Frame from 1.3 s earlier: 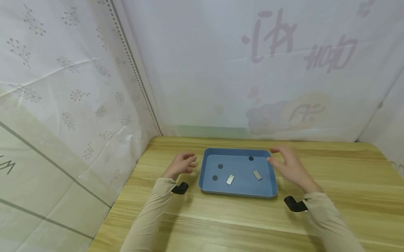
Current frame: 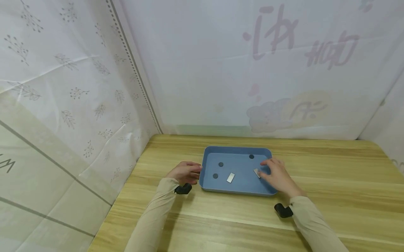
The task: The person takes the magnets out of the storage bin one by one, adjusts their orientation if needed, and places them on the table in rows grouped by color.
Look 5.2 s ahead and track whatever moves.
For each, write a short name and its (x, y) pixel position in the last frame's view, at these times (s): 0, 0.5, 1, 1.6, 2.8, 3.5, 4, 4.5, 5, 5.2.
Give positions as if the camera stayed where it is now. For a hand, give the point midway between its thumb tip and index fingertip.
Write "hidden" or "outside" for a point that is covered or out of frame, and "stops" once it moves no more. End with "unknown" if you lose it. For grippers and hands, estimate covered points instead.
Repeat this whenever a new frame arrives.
right hand: (255, 169) (253, 173) (253, 173) (254, 176) (254, 180) (253, 178) (253, 176) (254, 175) stops

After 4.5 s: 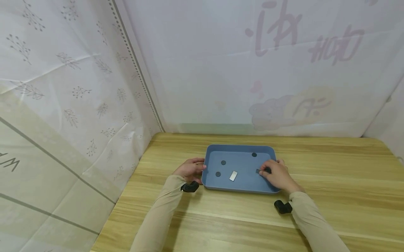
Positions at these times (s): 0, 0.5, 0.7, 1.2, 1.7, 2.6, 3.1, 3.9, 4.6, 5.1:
silver rectangular magnet: (259, 172) (260, 170) (262, 169) (265, 167) (271, 161) (281, 157) (286, 157) (292, 158) (291, 161) (289, 159)
right hand: (257, 173) (258, 172) (259, 172) (262, 170) (267, 161) (273, 158) (280, 156) (288, 160) (286, 162) (283, 160)

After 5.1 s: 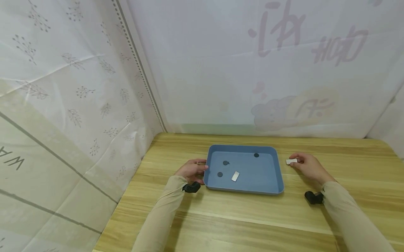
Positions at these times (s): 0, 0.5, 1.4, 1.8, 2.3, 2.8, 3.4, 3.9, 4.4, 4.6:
right hand: (286, 162) (285, 160) (283, 159) (283, 159) (284, 159) (285, 154) (256, 158) (239, 170) (233, 173) (232, 174)

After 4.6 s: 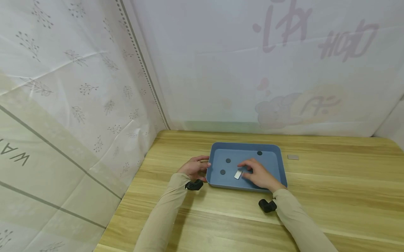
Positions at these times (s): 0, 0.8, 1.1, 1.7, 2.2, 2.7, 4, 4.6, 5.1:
right hand: (235, 172) (235, 176) (236, 177) (236, 179) (236, 182) (236, 183) (235, 180) (237, 176) (240, 172)

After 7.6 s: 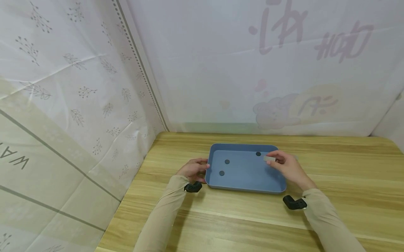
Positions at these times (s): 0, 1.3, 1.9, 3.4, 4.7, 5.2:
silver rectangular magnet: (270, 159) (288, 153) (296, 151) (314, 150) (324, 157) (323, 159)
right hand: (262, 160) (281, 153) (291, 151) (307, 149) (318, 156) (316, 159)

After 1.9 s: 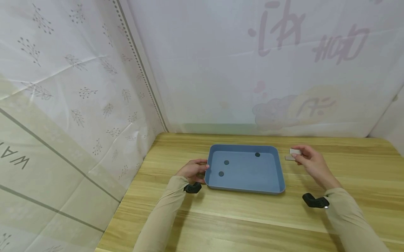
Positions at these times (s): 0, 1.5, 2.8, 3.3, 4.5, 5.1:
silver rectangular magnet: (295, 152) (312, 151) (322, 157) (321, 160) stops
right hand: (289, 151) (306, 150) (317, 157) (314, 160) stops

